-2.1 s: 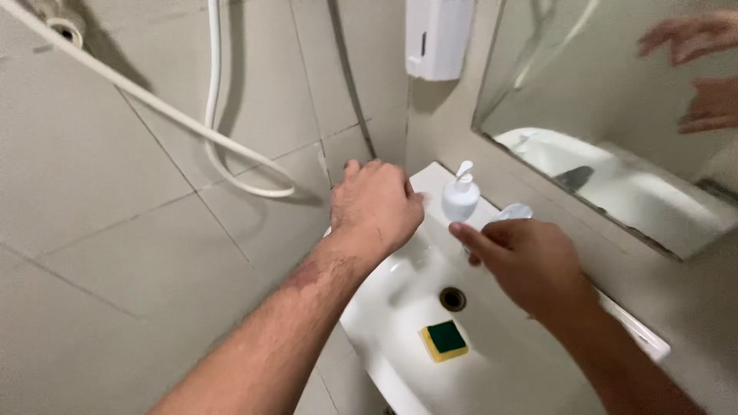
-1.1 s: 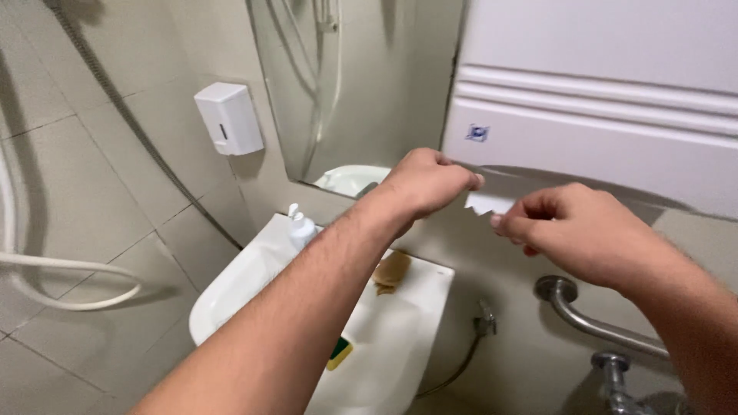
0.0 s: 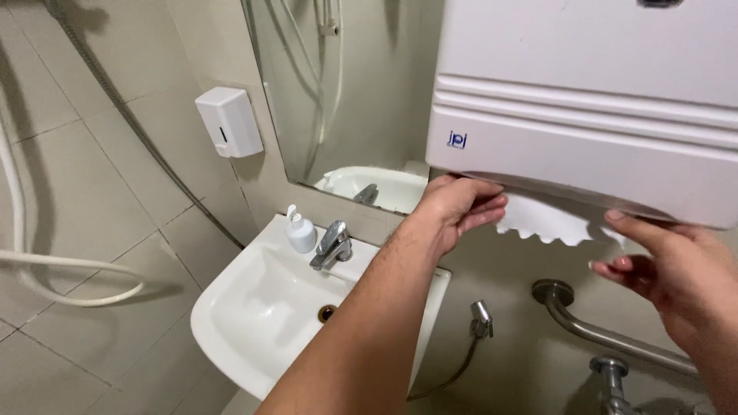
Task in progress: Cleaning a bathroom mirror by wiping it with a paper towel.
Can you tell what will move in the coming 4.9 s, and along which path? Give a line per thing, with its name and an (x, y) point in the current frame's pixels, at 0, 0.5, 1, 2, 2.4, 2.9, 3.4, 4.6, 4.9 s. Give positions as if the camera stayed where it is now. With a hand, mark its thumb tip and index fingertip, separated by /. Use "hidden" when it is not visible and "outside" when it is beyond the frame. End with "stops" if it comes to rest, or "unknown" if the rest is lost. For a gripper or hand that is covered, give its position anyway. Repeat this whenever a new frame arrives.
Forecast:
white paper towel: (551, 221) (539, 229) (541, 254) (327, 374) (253, 385) (255, 358) (249, 272) (232, 207) (245, 209)
left hand: (494, 187)/(496, 187) (492, 191)/(493, 196) (479, 242)/(479, 250) (292, 372)/(286, 373) (199, 352)/(210, 371) (215, 303)/(221, 293) (203, 250)/(224, 265) (222, 194)/(219, 190) (223, 176)/(206, 163)
right hand: (608, 227)/(621, 236) (621, 222)/(617, 220) (583, 272)/(580, 276) (383, 360)/(393, 379) (309, 326)/(318, 308) (321, 305)/(333, 301) (307, 248)/(327, 255) (255, 207)/(257, 167) (235, 188)/(248, 188)

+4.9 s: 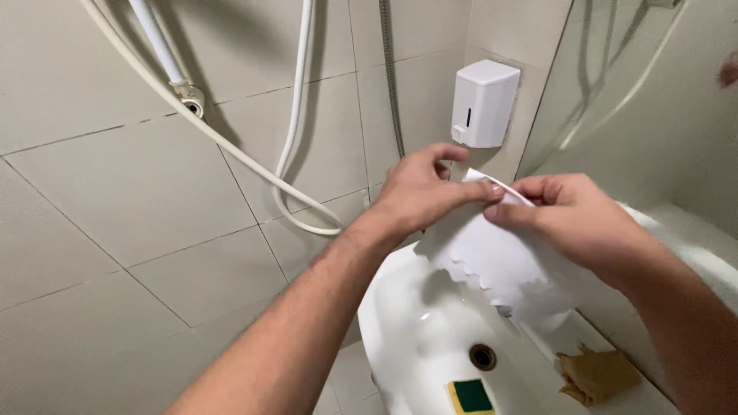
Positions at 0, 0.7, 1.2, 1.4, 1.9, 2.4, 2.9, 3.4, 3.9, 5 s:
white paper towel: (498, 251) (503, 245) (486, 246) (498, 261) (484, 259) (500, 269) (478, 276) (448, 235) (443, 247) (480, 169)
left hand: (492, 200)/(465, 166) (456, 199)/(453, 206) (434, 179)/(447, 221) (450, 216)/(442, 225) (446, 224)/(444, 228) (457, 212)/(408, 167) (467, 230)/(455, 212) (393, 178)/(397, 177) (446, 195)/(452, 195) (454, 130)/(446, 124)
right hand: (491, 215)/(498, 213) (513, 177)/(509, 200) (516, 204)/(519, 211) (515, 222)/(530, 216) (516, 213)/(521, 223) (505, 204)/(504, 212) (470, 221)/(475, 228) (534, 228)/(542, 232) (472, 256)/(483, 186) (606, 157)/(619, 140)

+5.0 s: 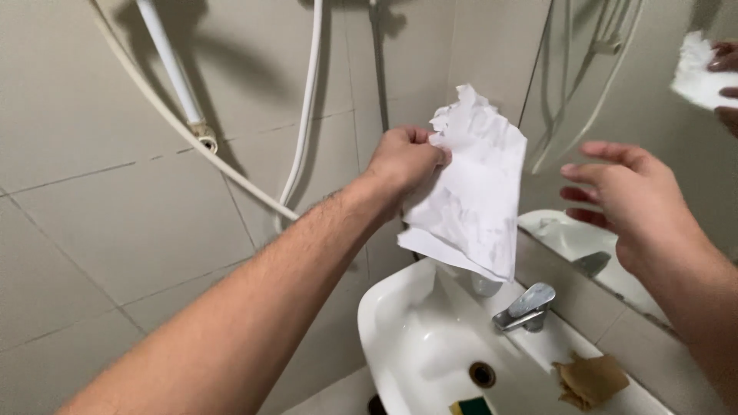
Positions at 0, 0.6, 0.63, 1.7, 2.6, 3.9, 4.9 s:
white paper towel: (470, 187) (570, 118) (567, 126) outside outside outside outside
left hand: (447, 155)/(440, 149) (586, 113)/(575, 113) (586, 102)/(579, 104) outside outside outside outside
right hand: (571, 173)/(580, 160) (575, 84)/(550, 96) (585, 78)/(560, 90) outside outside outside outside

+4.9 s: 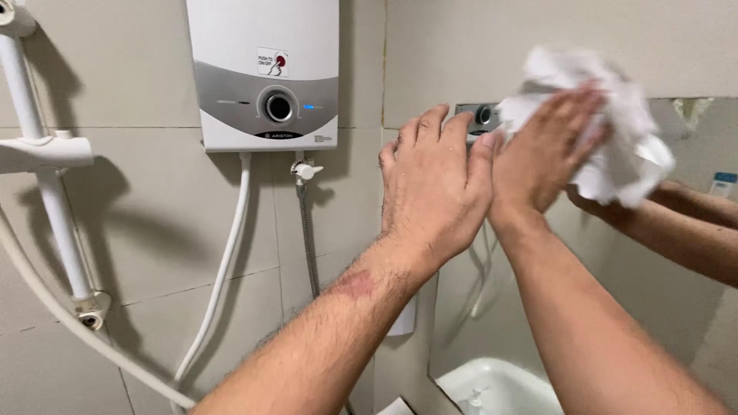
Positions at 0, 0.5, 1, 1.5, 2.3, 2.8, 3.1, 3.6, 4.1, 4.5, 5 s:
white paper towel: (588, 124) (487, 94) (567, 87) (529, 104) (501, 167) (546, 204) (561, 187) (591, 179) (631, 209) (654, 169) (671, 133)
left hand: (485, 144)/(464, 117) (458, 135)/(440, 108) (473, 134)/(457, 112) (460, 147)/(448, 120) (450, 166)/(431, 144) (462, 173)/(444, 158) (463, 180)/(446, 166) (460, 194)/(445, 177) (468, 193)/(459, 178) (466, 176)/(461, 166) (475, 202)/(463, 176)
right hand: (504, 126)/(569, 86) (451, 158)/(448, 105) (488, 118)/(517, 65) (475, 152)/(484, 98) (457, 221)/(450, 175) (481, 235)/(501, 191) (495, 220)/(519, 173) (505, 206)/(547, 156) (541, 239)/(611, 186) (561, 187)/(631, 146) (598, 165)/(686, 120)

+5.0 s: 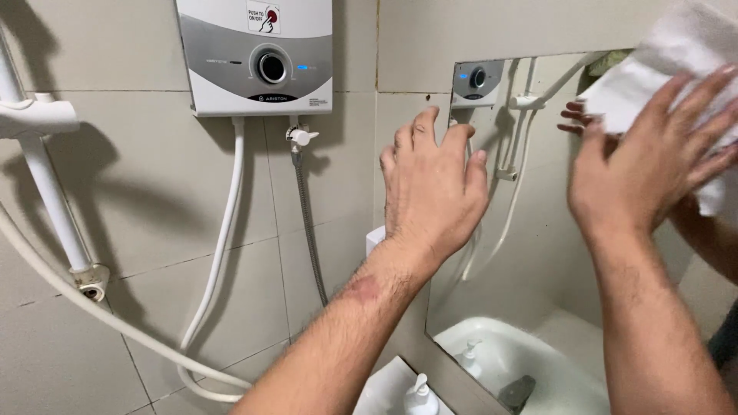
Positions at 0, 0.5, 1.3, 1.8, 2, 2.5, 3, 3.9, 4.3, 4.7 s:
white paper towel: (675, 86) (718, 84) outside outside outside (676, 197) (563, 223) (485, 155) (475, 140) (481, 182)
left hand: (477, 158)/(465, 132) (485, 149)/(468, 124) (502, 127)/(482, 105) (505, 130)/(487, 109) (503, 131)/(485, 111) (491, 143)/(476, 121) (467, 145)/(455, 123) (412, 164)/(405, 145) (406, 165)/(399, 146) (418, 163)/(410, 143)
right hand: (599, 121)/(690, 74) (639, 107)/outside (681, 138)/outside (686, 138)/outside (669, 88)/outside (565, 203)/(675, 183) (486, 248)/(541, 202) (441, 204)/(446, 159) (433, 187)/(443, 141) (443, 221)/(449, 175)

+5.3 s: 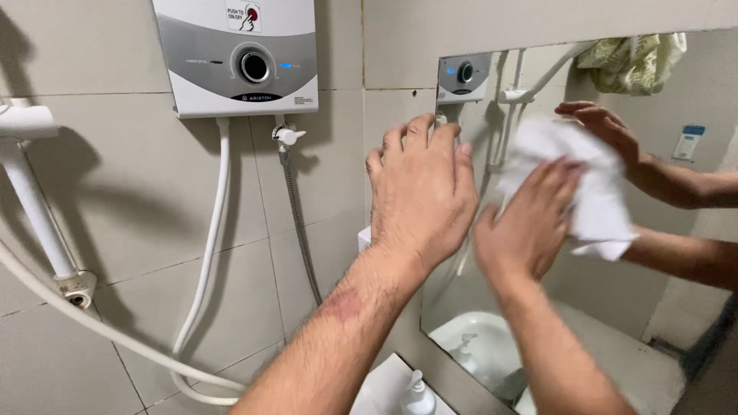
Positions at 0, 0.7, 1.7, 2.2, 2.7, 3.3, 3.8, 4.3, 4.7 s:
white paper towel: (567, 182) (696, 173) (695, 208) (661, 227) (636, 257) (635, 259) (640, 261) (644, 347) (675, 317)
left hand: (462, 153)/(452, 130) (488, 178)/(476, 157) (507, 206)/(493, 188) (479, 229)/(469, 216) (475, 238)/(469, 228) (475, 244)/(473, 239) (483, 250)/(478, 242) (497, 254)/(491, 246) (498, 263)/(494, 254)
right hand: (497, 201)/(559, 160) (621, 198)/(727, 178) (636, 203)/(735, 203) (596, 256)/(658, 226) (563, 276)/(604, 240) (559, 298)/(587, 249) (565, 302)/(604, 248) (571, 372)/(610, 328) (602, 338)/(676, 309)

